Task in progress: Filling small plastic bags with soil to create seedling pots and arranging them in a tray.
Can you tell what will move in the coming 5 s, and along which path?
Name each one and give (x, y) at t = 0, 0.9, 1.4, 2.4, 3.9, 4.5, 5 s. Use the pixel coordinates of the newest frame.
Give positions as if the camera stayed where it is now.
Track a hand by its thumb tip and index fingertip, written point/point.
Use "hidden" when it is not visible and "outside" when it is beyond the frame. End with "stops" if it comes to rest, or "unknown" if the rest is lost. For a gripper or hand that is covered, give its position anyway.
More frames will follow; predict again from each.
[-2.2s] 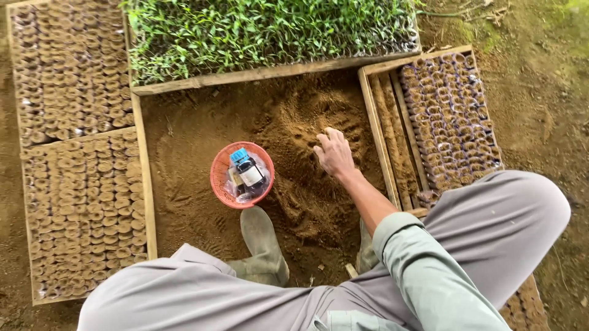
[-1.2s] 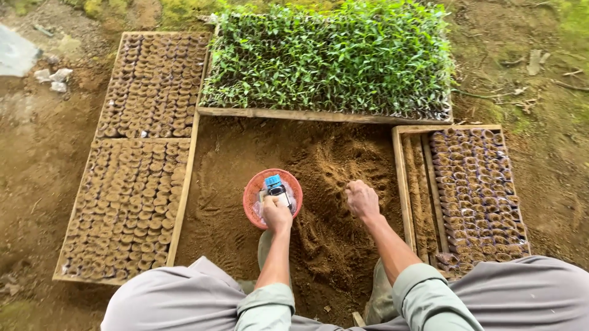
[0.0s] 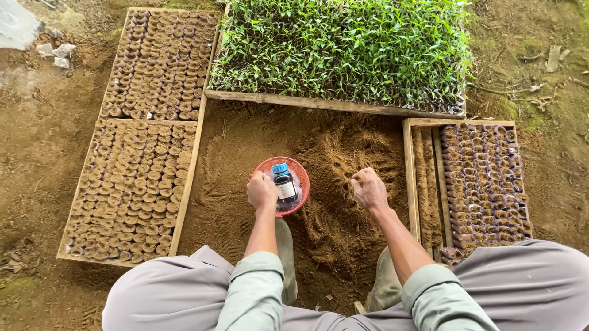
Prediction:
left hand: (268, 178)/(269, 179) (358, 180)/(357, 181) (361, 179)/(355, 167) (353, 179)/(343, 170) (351, 180)/(343, 175) (365, 186)/(359, 182) (353, 182)/(353, 186)
right hand: (354, 181)/(353, 181) (364, 179)/(365, 180) (380, 173)/(377, 175) (373, 176)/(368, 181) (361, 186)/(360, 188) (361, 186)/(360, 189) (365, 185)/(365, 188)

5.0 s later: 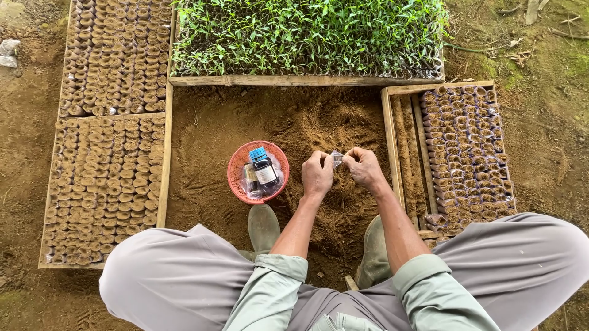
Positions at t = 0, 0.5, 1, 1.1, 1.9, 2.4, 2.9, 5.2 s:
small clear plastic bag: (336, 159) (328, 155) (324, 154) (324, 154) (328, 150) (326, 152) (324, 154) (337, 144)
left hand: (331, 157)/(331, 161) (323, 155)/(324, 158) (321, 153)/(323, 156) (323, 153)/(324, 156) (326, 153)/(328, 156) (326, 154)/(327, 157) (317, 152)/(318, 150) unknown
right hand: (343, 159)/(344, 163) (332, 167)/(335, 157) (339, 157)/(339, 153) (338, 151)/(337, 147) (338, 151)/(332, 143) (332, 161)/(332, 158) (327, 161)/(327, 157) (336, 143)/(334, 142)

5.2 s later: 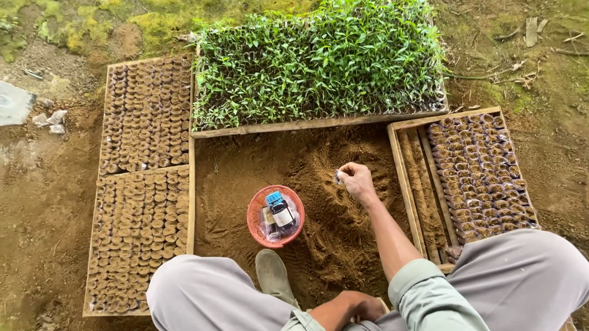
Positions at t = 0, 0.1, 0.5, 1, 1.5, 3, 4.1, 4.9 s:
small clear plastic bag: (338, 177) (337, 178) (333, 182) (336, 182) (333, 185) (305, 178) (336, 181) (345, 186)
right hand: (337, 175)/(335, 174) (338, 178)/(336, 177) (335, 178)/(333, 176) (335, 184)/(334, 179) (348, 179)/(346, 177) (345, 194)/(346, 192) (350, 182)/(347, 184) (346, 185)/(351, 188)

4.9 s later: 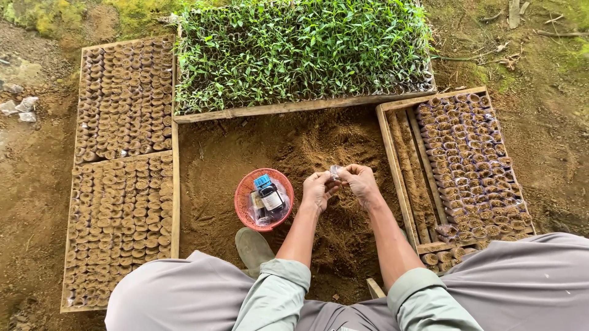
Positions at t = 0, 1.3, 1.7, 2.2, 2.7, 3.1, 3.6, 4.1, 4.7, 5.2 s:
left hand: (329, 170)/(326, 173) (327, 171)/(326, 173) (326, 170)/(325, 172) (325, 169)/(324, 172) (330, 170)/(327, 171) (330, 170)/(328, 170) (334, 167)/(339, 171) (336, 172)/(339, 173) (338, 174)/(340, 176) (336, 170)/(337, 171)

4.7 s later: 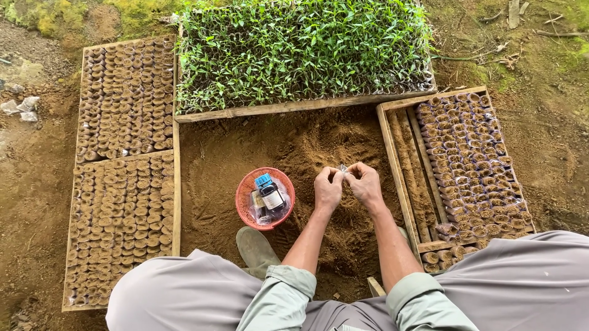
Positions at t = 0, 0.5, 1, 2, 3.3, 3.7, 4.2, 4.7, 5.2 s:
small clear plastic bag: (342, 170) (343, 179) (339, 178) (332, 179) (332, 180) (330, 178) stops
left hand: (340, 174)/(341, 176) (337, 169)/(338, 171) (334, 171)/(334, 172) (324, 170)/(326, 171) (327, 171)/(327, 173) (323, 170)/(324, 173) (317, 168)/(320, 169) stops
right hand: (344, 176)/(346, 174) (346, 173)/(348, 174) (339, 176)/(345, 175) (345, 191)/(347, 186) (346, 176)/(334, 172) (348, 168)/(345, 162) (343, 202)/(342, 200) (341, 169)/(340, 163) (337, 173)/(330, 167)

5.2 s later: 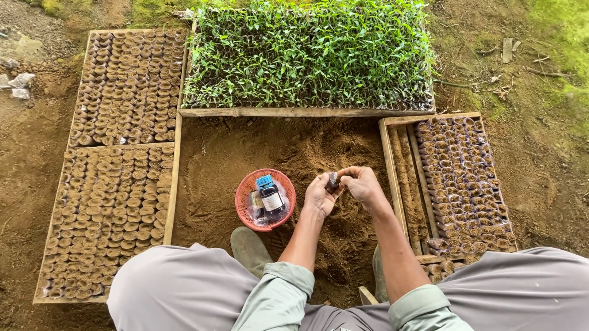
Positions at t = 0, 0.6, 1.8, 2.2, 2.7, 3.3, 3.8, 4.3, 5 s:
right hand: (344, 180)/(338, 174) (343, 187)/(338, 178) (334, 213)/(341, 197) (347, 195)/(348, 192) (338, 177)/(337, 173) (342, 180)/(333, 174) (338, 181)/(336, 179) (337, 180)/(337, 178) (330, 189)/(329, 185)

